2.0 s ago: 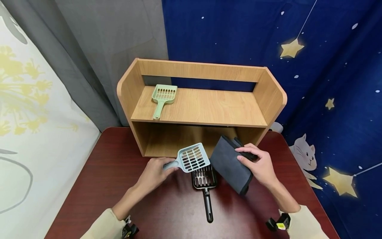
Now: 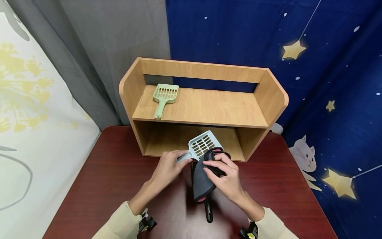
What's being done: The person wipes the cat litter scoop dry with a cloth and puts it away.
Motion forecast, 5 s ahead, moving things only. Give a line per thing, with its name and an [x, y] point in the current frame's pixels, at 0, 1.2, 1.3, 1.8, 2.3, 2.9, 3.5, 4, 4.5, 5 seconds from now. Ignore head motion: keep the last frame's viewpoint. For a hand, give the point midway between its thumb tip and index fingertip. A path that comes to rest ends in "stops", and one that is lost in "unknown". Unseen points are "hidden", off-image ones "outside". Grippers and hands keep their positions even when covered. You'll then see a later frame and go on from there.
light blue litter scoop: [200, 147] [196, 128] [195, 123] [195, 105] [194, 99] [198, 98] stops
dark grey and pink cloth: [207, 174] [240, 166] [242, 168] [241, 174] [241, 175] [240, 177] [240, 178] stops
left hand: [187, 157] [178, 136] [178, 131] [182, 113] [183, 106] [194, 106] [195, 106] [193, 113] [198, 149] [197, 175]
right hand: [202, 166] [241, 159] [242, 160] [241, 166] [242, 167] [240, 169] [240, 171] stops

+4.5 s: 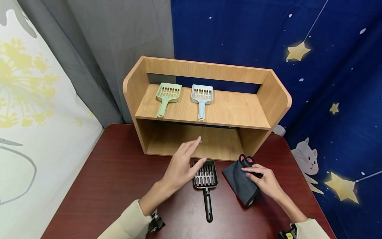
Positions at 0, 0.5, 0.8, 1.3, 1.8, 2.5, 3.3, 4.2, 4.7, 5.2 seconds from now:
black litter scoop: [205, 181] [205, 181] [205, 181] [207, 181] [208, 182] [208, 185] [209, 183] [215, 189] [210, 186] [212, 186]
dark grey and pink cloth: [242, 181] [241, 181] [241, 181] [242, 181] [244, 181] [244, 181] [244, 176] [220, 167] stops
left hand: [200, 149] [198, 175] [197, 182] [201, 182] [198, 183] [192, 188] [192, 186] [197, 185] [192, 183] [194, 183]
right hand: [242, 172] [241, 173] [241, 174] [241, 174] [243, 174] [244, 173] [246, 169] [223, 167] [226, 168] [221, 165]

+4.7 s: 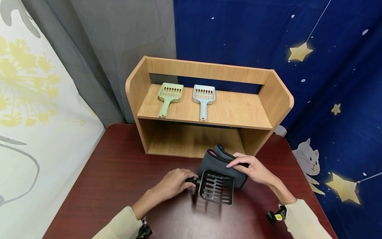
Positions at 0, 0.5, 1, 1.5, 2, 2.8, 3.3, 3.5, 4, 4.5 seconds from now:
black litter scoop: [211, 186] [213, 186] [205, 180] [202, 174] [207, 176] [210, 175] [212, 174] [214, 175] [211, 174] [210, 171]
dark grey and pink cloth: [223, 167] [222, 166] [229, 166] [236, 161] [223, 170] [227, 169] [229, 168] [235, 170] [239, 168] [240, 163]
left hand: [194, 183] [196, 183] [186, 178] [183, 175] [196, 176] [199, 177] [198, 177] [197, 177] [194, 175] [190, 171]
right hand: [227, 168] [223, 165] [229, 165] [237, 154] [211, 170] [212, 170] [220, 165] [230, 160] [238, 157] [239, 154]

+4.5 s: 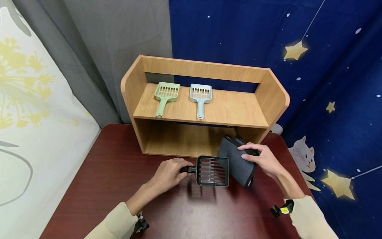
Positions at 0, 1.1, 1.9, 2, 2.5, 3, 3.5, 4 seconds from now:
black litter scoop: [207, 171] [209, 167] [205, 166] [204, 165] [198, 160] [199, 153] stops
dark grey and pink cloth: [237, 161] [234, 161] [236, 160] [237, 160] [237, 163] [223, 166] [219, 170] [213, 175]
left hand: [188, 171] [191, 168] [186, 166] [185, 166] [180, 164] [184, 164] stops
right hand: [236, 153] [238, 153] [247, 154] [246, 154] [239, 156] [215, 166] [212, 166] [205, 171]

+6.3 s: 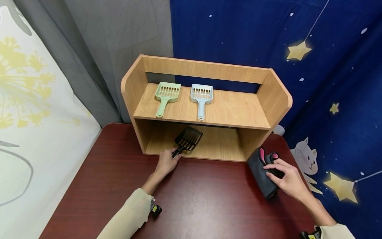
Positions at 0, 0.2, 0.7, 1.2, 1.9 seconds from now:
dark grey and pink cloth: [264, 173] [263, 174] [252, 174] [243, 176] [237, 173]
left hand: [176, 152] [177, 150] [179, 147] [181, 144] [184, 144]
right hand: [262, 172] [259, 173] [243, 176] [233, 177] [224, 183]

